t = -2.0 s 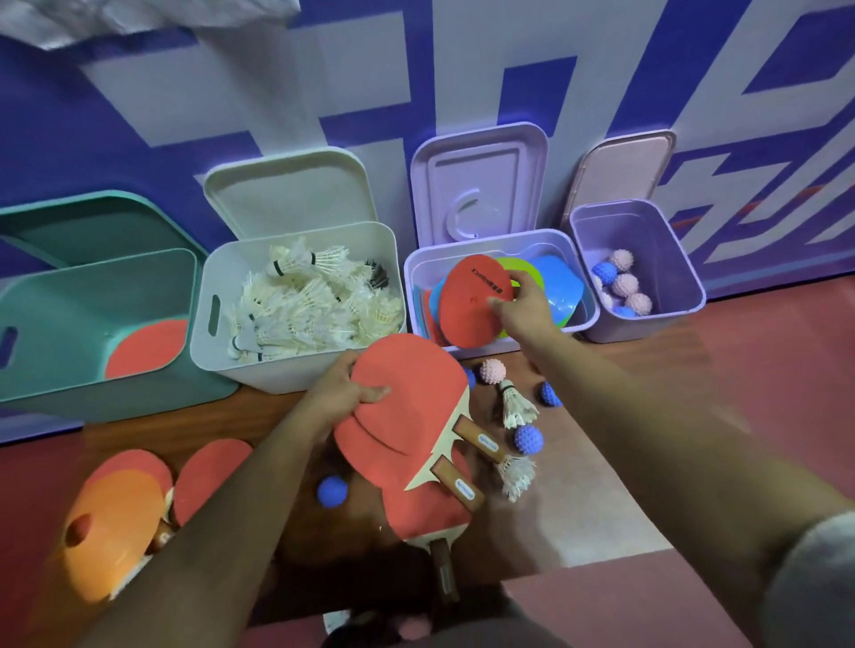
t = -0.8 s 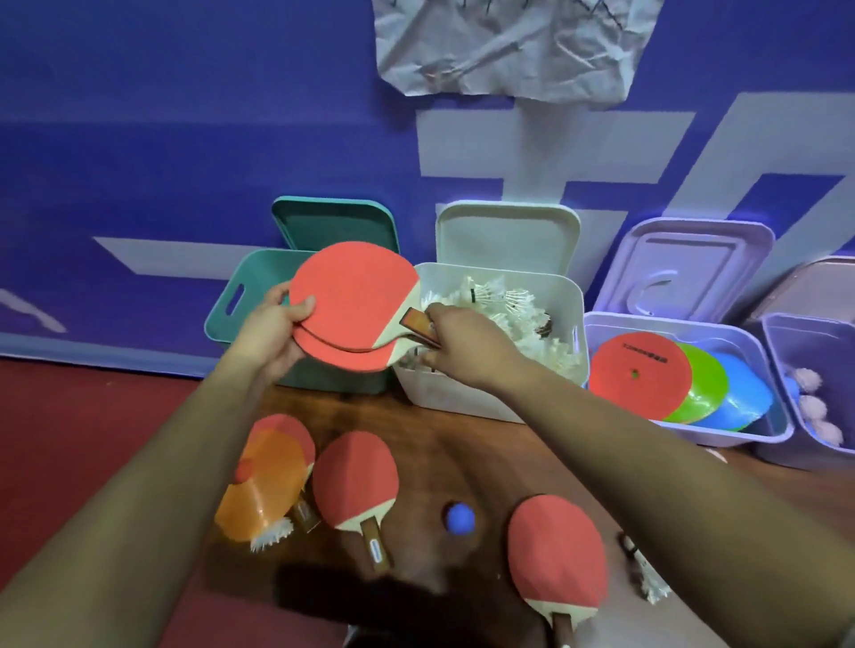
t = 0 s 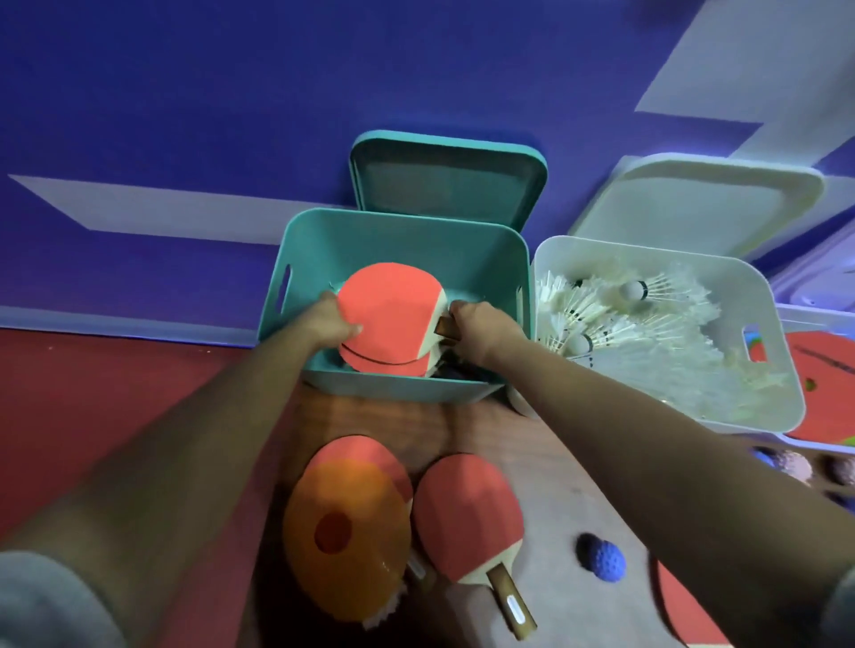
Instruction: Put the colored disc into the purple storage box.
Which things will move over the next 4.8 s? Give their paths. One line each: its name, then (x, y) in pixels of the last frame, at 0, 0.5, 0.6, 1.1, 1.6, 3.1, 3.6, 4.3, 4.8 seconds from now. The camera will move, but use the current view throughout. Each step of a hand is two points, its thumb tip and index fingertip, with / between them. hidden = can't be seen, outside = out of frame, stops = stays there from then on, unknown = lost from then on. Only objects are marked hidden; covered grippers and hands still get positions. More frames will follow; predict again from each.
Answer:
orange disc cone: (346, 537) (346, 537) (346, 537) (345, 537) (347, 513) (592, 523) (615, 351) (570, 347) (723, 388)
red table tennis racket: (469, 521) (469, 521) (469, 521) (469, 521) (469, 521) (475, 508) (406, 355) (406, 321) (395, 316)
left hand: (359, 330)/(341, 314) (355, 326)/(357, 310) (332, 364)/(341, 351) (336, 532)/(278, 514) (290, 495)/(297, 495) (477, 466)/(477, 461) (355, 341)/(358, 329) (385, 296)/(379, 280) (714, 360)/(669, 333)
right hand: (454, 340)/(457, 324) (441, 343)/(439, 326) (429, 378)/(424, 367) (377, 520)/(410, 503) (390, 496)/(380, 477) (659, 518)/(644, 488) (702, 363)/(675, 322) (638, 345)/(630, 314) (800, 385)/(787, 361)

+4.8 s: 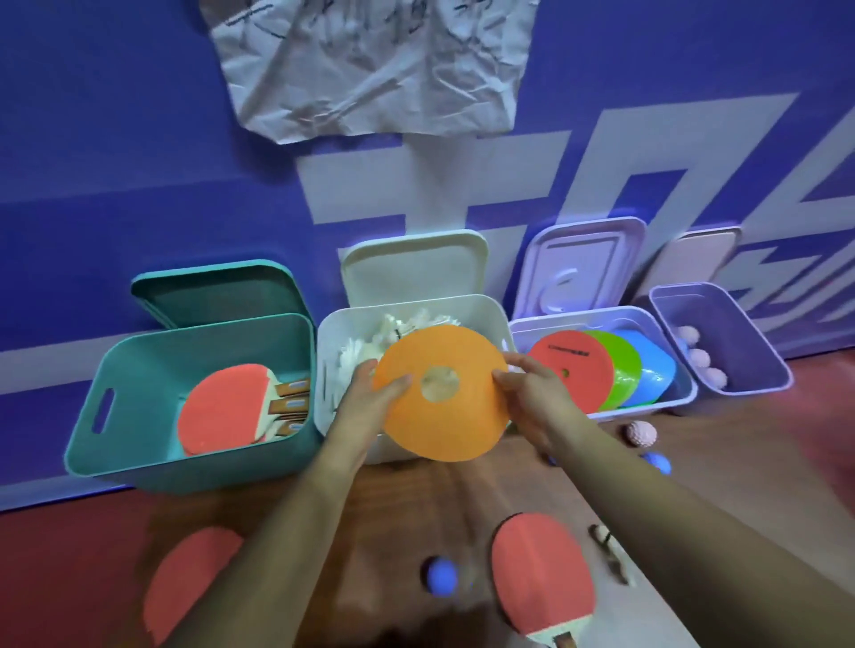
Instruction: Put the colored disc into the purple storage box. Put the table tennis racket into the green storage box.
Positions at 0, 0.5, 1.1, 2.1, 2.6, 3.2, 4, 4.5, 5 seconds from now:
flat red disc: (572, 369) (572, 369) (549, 361) (558, 350) (552, 351) (552, 364) (573, 364) stops
orange disc cone: (444, 393) (626, 368) (652, 360) (626, 363) (617, 359) (621, 370) stops
left hand: (415, 374)/(395, 363) (623, 362)/(575, 338) (628, 398)/(566, 356) (573, 356)/(559, 342) (587, 376)/(570, 341) (587, 397)/(590, 343) (591, 387)/(578, 374) (504, 571)/(499, 568) (522, 605)/(512, 606)
right hand: (493, 376)/(487, 360) (665, 356)/(659, 354) (705, 353)/(700, 351) (661, 342)/(661, 338) (600, 382)/(600, 339) (600, 390)/(608, 338) (618, 388)/(625, 359) (593, 586)/(603, 571) (568, 618)/(569, 614)

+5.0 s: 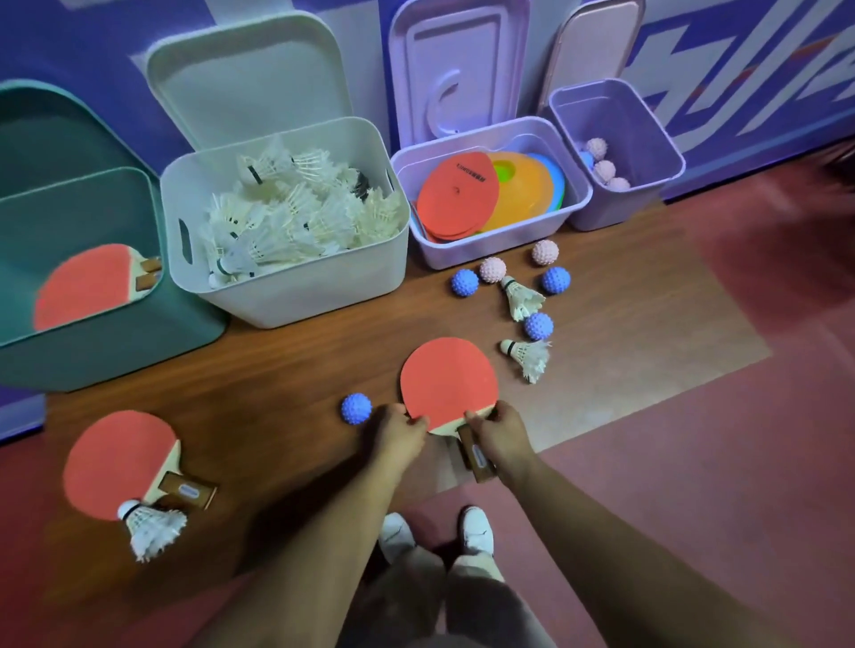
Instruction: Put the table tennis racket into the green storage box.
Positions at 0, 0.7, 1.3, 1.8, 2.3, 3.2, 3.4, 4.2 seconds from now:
red table tennis racket: (449, 387) (242, 415) (171, 431) (144, 453) (124, 458) outside outside (71, 275)
red table tennis racket: (123, 465) (123, 465) (123, 465) (111, 476) (103, 489) outside outside outside
white shuttlecock: (150, 528) (150, 528) (166, 522) (94, 535) (98, 540) outside outside outside
left hand: (428, 415)/(422, 419) (200, 461)/(179, 441) (136, 504)/(111, 517) (47, 516)/(67, 517) (46, 520)/(69, 506) outside outside outside
right hand: (467, 415)/(469, 412) (288, 420)/(297, 414) (191, 429)/(191, 425) (162, 444)/(168, 438) (122, 469)/(141, 451) (12, 317)/outside (64, 275)/outside outside

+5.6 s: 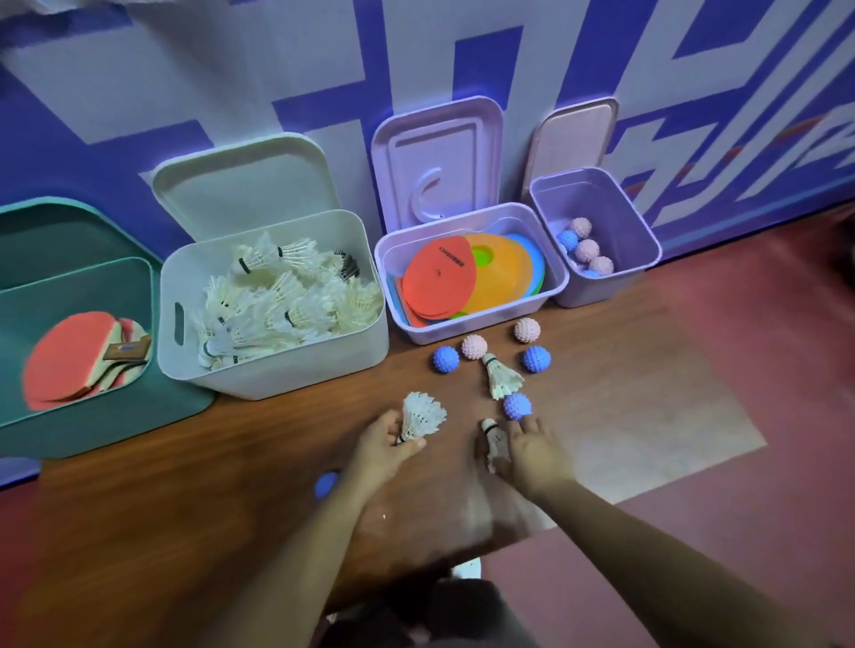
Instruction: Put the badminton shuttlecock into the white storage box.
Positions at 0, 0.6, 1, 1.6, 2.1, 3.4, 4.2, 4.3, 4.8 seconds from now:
white shuttlecock: (419, 417) (418, 417) (418, 396) (424, 390) (384, 411) (180, 300) (209, 302) (220, 305) (220, 305)
white shuttlecock: (494, 445) (452, 415) (449, 395) (433, 377) (394, 399) (187, 285) (229, 287) (221, 283) (221, 283)
white shuttlecock: (501, 377) (501, 377) (497, 373) (492, 368) (480, 392) (237, 252) hidden hidden hidden
left hand: (424, 443)/(417, 422) (419, 436)/(421, 407) (424, 423)/(420, 392) (440, 412)/(429, 380) (403, 433)/(388, 401) (206, 303)/(171, 299) (234, 311)/(217, 288) (228, 310)/(209, 282) (224, 413)/(222, 409)
right hand: (493, 453)/(508, 428) (451, 419)/(447, 400) (449, 364)/(449, 350) (476, 363)/(487, 356) (500, 389)/(495, 375) (186, 255)/(197, 247) (241, 297)/(249, 280) (232, 285)/(243, 277) (315, 353)/(309, 337)

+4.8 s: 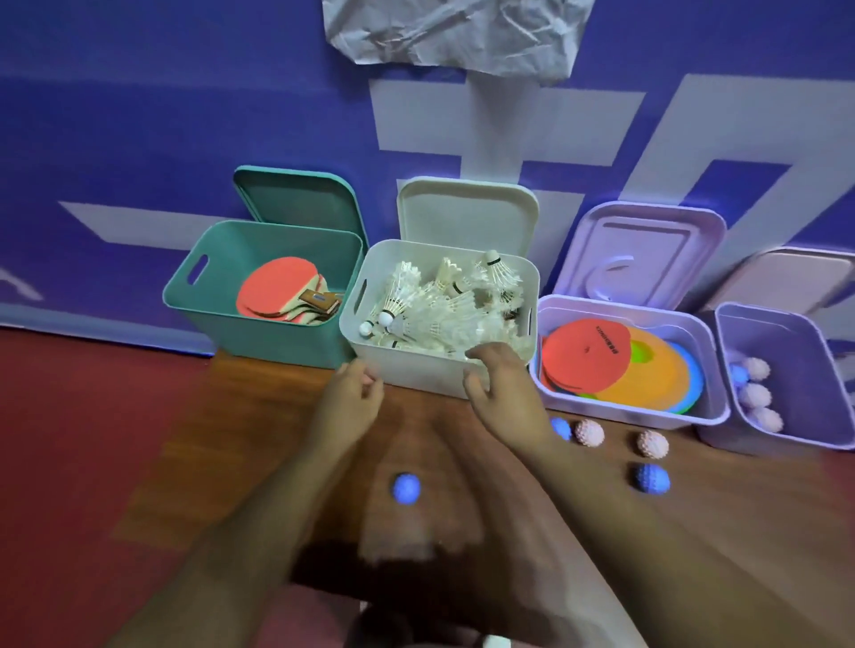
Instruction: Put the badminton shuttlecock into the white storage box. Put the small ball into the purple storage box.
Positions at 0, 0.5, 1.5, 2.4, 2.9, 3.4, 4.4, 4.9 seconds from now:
blue spiky ball: (406, 489) (421, 500) (711, 416) hidden hidden hidden hidden hidden
blue spiky ball: (560, 429) (560, 429) (560, 429) (560, 429) (561, 437) (646, 461) hidden hidden
blue spiky ball: (652, 478) (652, 478) (652, 478) (652, 478) (644, 480) (741, 453) hidden hidden
pink spiky ball: (589, 433) (589, 433) (589, 433) (589, 433) (589, 433) (589, 433) (589, 433) (601, 446)
left hand: (374, 386)/(374, 381) (418, 519)/(424, 498) (723, 438)/(731, 406) (675, 452)/(684, 444) (562, 460)/(556, 425) (662, 481)/(647, 440) (630, 463)/(627, 440) (601, 463)/(601, 434)
right hand: (471, 374)/(469, 358) (579, 510)/(578, 495) (804, 460)/(827, 446) (780, 461)/(764, 445) (657, 502)/(640, 464) (743, 470)/(743, 435) (760, 458)/(748, 440) (660, 476)/(646, 447)

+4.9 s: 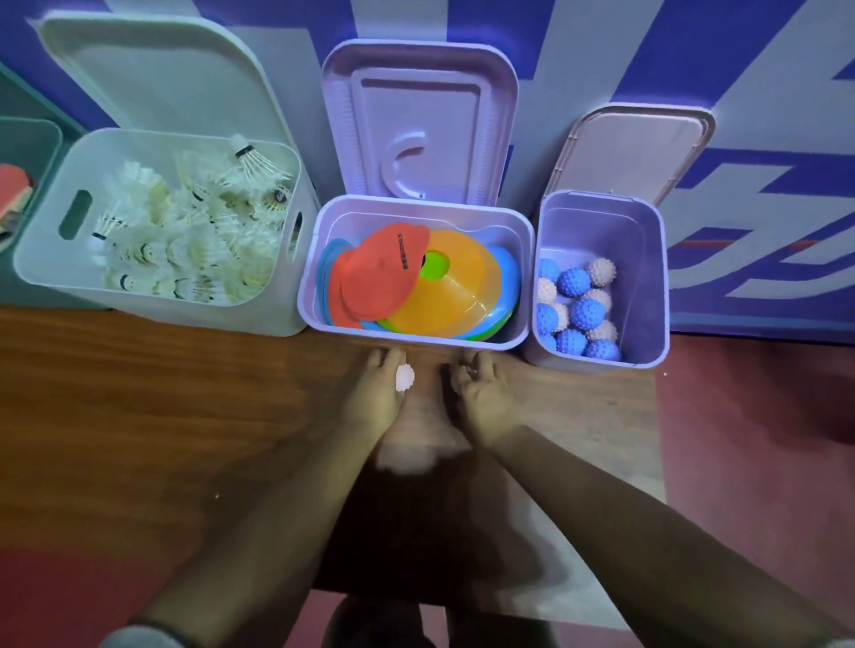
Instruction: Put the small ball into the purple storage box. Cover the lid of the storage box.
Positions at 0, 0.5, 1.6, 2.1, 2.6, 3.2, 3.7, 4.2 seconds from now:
pink spiky ball: (403, 377) (451, 372) hidden hidden hidden hidden hidden hidden
pink spiky ball: (466, 374) (532, 380) hidden hidden hidden hidden hidden hidden
pale pink box lid: (631, 154) (631, 154) (630, 157) (647, 142) (640, 242) (598, 283) stops
left hand: (397, 397)/(403, 363) (465, 392)/(447, 360) (599, 169)/(564, 144) (626, 124)/(601, 94) (613, 253)/(573, 262) (538, 343)/(536, 300) (544, 332)/(538, 288) (548, 334)/(536, 291)
right hand: (464, 404)/(456, 372) (536, 390)/(531, 361) (701, 156)/(738, 153) (745, 111)/(740, 103) (717, 270)/(739, 285) (677, 356)/(668, 317) (680, 350)/(672, 313) (659, 327)/(670, 298)

